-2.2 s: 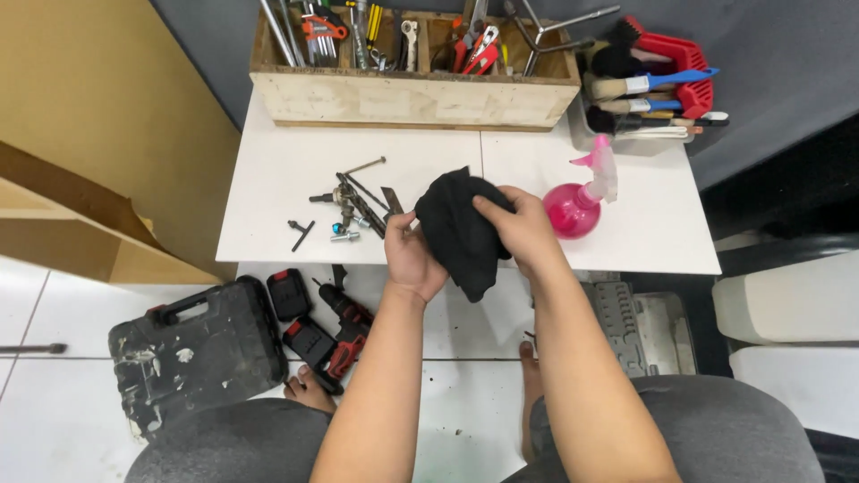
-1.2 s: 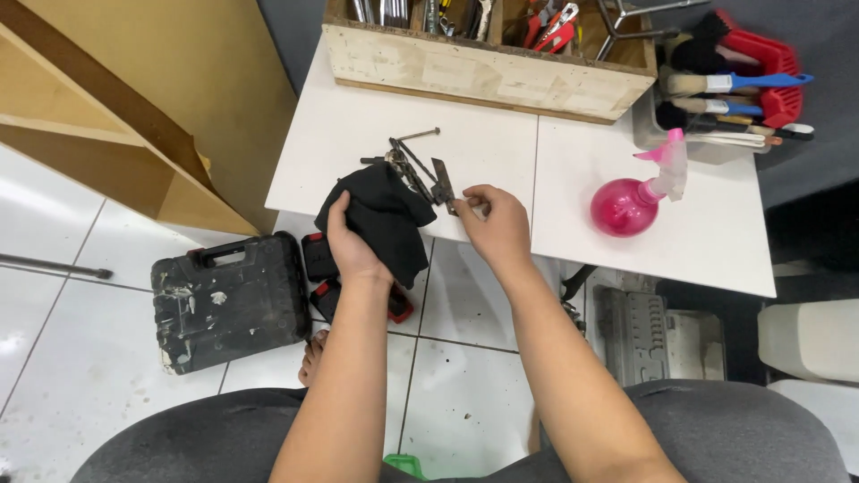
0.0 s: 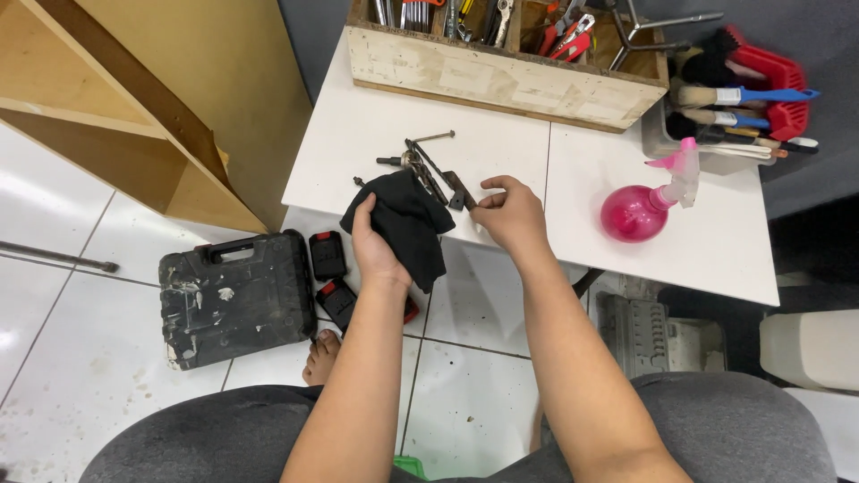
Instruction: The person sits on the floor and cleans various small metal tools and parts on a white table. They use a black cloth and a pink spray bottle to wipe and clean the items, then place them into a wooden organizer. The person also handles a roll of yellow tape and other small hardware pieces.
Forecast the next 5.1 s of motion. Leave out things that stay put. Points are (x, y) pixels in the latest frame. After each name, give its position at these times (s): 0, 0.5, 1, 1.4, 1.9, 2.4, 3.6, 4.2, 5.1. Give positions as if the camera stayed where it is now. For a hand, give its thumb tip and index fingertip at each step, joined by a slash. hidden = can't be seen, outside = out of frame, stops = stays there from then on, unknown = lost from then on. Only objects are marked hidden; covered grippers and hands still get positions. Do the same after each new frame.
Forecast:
black cloth: (405, 224) (417, 215) (447, 199) (481, 185) (512, 192) (513, 194) (516, 194) (518, 209) (554, 209)
flat rusty metal blade: (459, 189) (469, 184) (494, 165) (523, 145) (585, 3) (577, 16) hidden hidden hidden
left hand: (380, 186)/(389, 191) (396, 178)/(397, 189) (423, 170)/(438, 168) (459, 149)/(479, 151) (483, 159)/(505, 164) (489, 160)/(509, 166) (494, 160)/(514, 164) (528, 183)/(517, 177) (466, 213)/(453, 196)
right hand: (472, 216)/(486, 190) (481, 209)/(489, 181) (483, 187)/(482, 173) (514, 155)/(517, 143) (581, 29)/(597, 31) (565, 49)/(583, 45) (563, 101)/(578, 91) (526, 177)/(526, 177) (479, 211)/(467, 198)

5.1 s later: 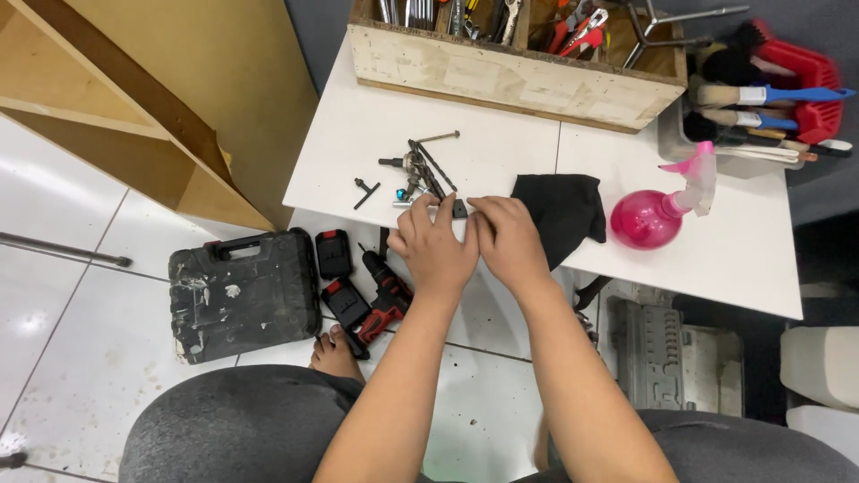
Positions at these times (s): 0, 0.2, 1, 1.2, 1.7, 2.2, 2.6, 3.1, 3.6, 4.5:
small dark metal piece: (459, 209) (459, 211) (579, 115) (619, 63) (636, 53) hidden hidden hidden hidden hidden
bunch of drill bits, bolts and small metal parts: (419, 173) (419, 173) (419, 173) (419, 173) (419, 173) (419, 173) (419, 173) (419, 173) (419, 173) (453, 173)
left hand: (466, 219)/(453, 200) (459, 222)/(452, 203) (524, 212)/(525, 196) (543, 207)/(540, 191) (546, 196)/(546, 189) (545, 205)/(546, 187) (496, 222)/(503, 216) (419, 218)/(424, 207) (366, 202)/(367, 203) (423, 181)/(409, 151)
right hand: (479, 216)/(468, 203) (464, 210)/(456, 198) (570, 117)/(573, 103) (623, 69)/(619, 53) (663, 67)/(622, 53) (574, 79)/(572, 69) (486, 179)/(483, 173) (453, 203)/(455, 194) (415, 207)/(415, 194) (457, 204)/(470, 169)

